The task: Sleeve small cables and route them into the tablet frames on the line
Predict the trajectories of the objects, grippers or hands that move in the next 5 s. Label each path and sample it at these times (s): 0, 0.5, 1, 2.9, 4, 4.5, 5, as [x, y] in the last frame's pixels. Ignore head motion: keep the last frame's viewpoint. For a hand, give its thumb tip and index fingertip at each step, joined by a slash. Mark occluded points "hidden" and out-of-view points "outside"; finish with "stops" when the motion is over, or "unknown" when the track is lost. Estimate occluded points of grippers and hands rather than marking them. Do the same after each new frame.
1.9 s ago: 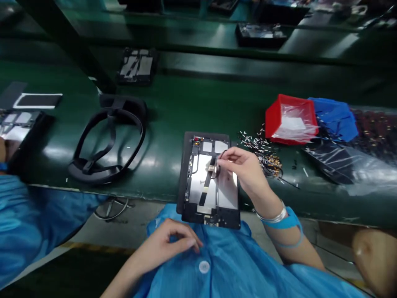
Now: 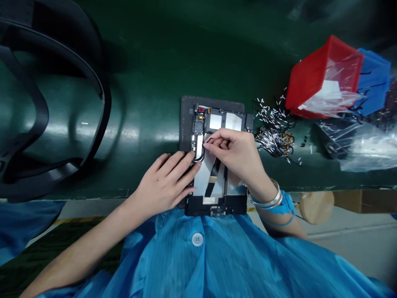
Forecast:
thin black cable: [202, 157] [205, 147] [205, 147] hidden hidden hidden hidden
left hand: [194, 184]/[198, 164] [198, 186]/[201, 166] [200, 186]/[201, 166] [278, 125]/[318, 111] [276, 165]/[288, 150] [282, 191]/[293, 181] [279, 190]/[285, 183]
right hand: [204, 144]/[204, 146] [207, 139]/[206, 141] [208, 136]/[207, 136] [301, 175]/[298, 170] [310, 172]/[306, 174] [311, 185]/[293, 185] [311, 159]/[308, 156]

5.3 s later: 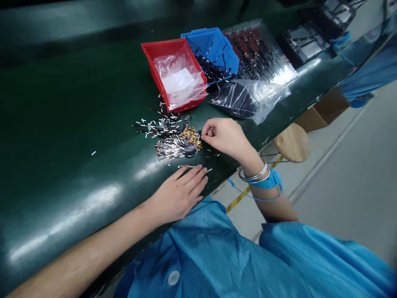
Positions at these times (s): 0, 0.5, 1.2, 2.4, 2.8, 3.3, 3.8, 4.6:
left hand: [205, 196]/[208, 178] [203, 197]/[209, 181] [204, 189]/[208, 171] [205, 190]/[207, 169] stops
right hand: [206, 136]/[204, 137] [214, 143]/[211, 145] [218, 133]/[217, 136] [208, 148]/[205, 151] [208, 149]/[204, 151] [208, 150]/[204, 154] [211, 151]/[203, 150] [214, 132]/[212, 137]

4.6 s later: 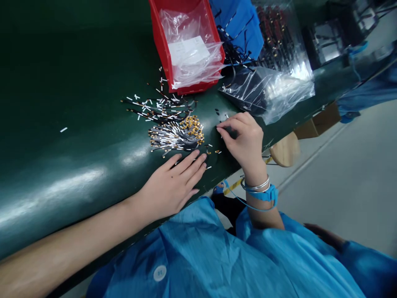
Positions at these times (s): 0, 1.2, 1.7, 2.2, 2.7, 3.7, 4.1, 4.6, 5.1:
left hand: [200, 188]/[205, 166] [201, 191]/[206, 170] [203, 198]/[207, 174] [202, 198]/[207, 174] [201, 194]/[207, 171] [201, 196]/[207, 171] [202, 201]/[210, 178] stops
right hand: [219, 125]/[216, 130] [233, 142]/[229, 143] [233, 141]/[229, 142] [212, 153]/[208, 156] [214, 162]/[204, 156] [224, 123]/[222, 128] [227, 131]/[225, 133] [226, 135]/[223, 136] [223, 139]/[222, 142]

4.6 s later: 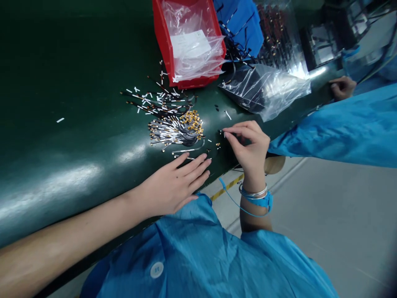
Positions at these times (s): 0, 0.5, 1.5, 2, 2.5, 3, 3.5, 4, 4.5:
thin black cable with white backing: [190, 158] [190, 158] [190, 158] [190, 158] [190, 158] [190, 158] [201, 163] [183, 175] [124, 134]
left hand: [200, 197]/[210, 173] [200, 198]/[210, 173] [215, 189]/[219, 162] [214, 188]/[219, 161] [215, 187]/[221, 161] [216, 187]/[220, 163] [189, 184]/[201, 176] [204, 209]/[186, 198] [104, 160]/[134, 177]
right hand: [226, 130]/[222, 132] [222, 134]/[221, 137] [222, 144]/[218, 146] [223, 146]/[216, 146] [226, 149]/[213, 146] [228, 150]/[217, 146] [213, 160]/[213, 166] [189, 191]/[192, 187] unknown

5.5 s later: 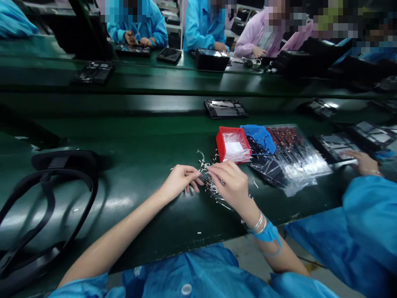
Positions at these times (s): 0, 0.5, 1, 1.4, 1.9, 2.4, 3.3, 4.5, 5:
black tablet frame with silver panels: [226, 108] [226, 108] [226, 108] [226, 108] [228, 100] [210, 133] [174, 198] stops
thin black cable with white backing: [204, 172] [206, 177] [205, 174] [220, 170] [212, 171] [217, 168] [159, 195] [164, 199] [165, 197]
left hand: [202, 174]/[202, 180] [201, 182]/[207, 186] [207, 179]/[206, 186] [197, 121]/[195, 120] [208, 102]/[205, 101] unknown
right hand: [212, 171]/[205, 169] [209, 174]/[204, 176] [213, 173]/[205, 170] [228, 164]/[223, 164] [227, 165]/[221, 167] [229, 164]/[225, 167] [154, 195]/[154, 193] [156, 192]/[158, 193] [158, 189]/[160, 190]

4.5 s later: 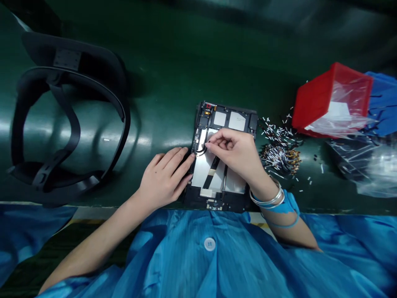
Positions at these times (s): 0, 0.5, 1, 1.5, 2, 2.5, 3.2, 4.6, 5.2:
thin black cable with white backing: [201, 152] [203, 150] [203, 151] [204, 150] [207, 142] [208, 139] [208, 147] [208, 134] [206, 147]
left hand: [189, 174]/[197, 156] [193, 174]/[198, 155] [194, 176]/[199, 155] [195, 177]/[199, 156] [203, 174]/[206, 150] [204, 175]/[207, 151] [207, 160]/[212, 142] [208, 167]/[209, 146] [197, 193]/[193, 169]
right hand: [206, 145]/[208, 147] [208, 142]/[210, 144] [210, 141]/[209, 143] [211, 142]/[209, 143] [210, 134]/[210, 136] [212, 134]/[210, 135] [226, 131]/[223, 134] [211, 125]/[211, 126] [239, 180]/[244, 165]

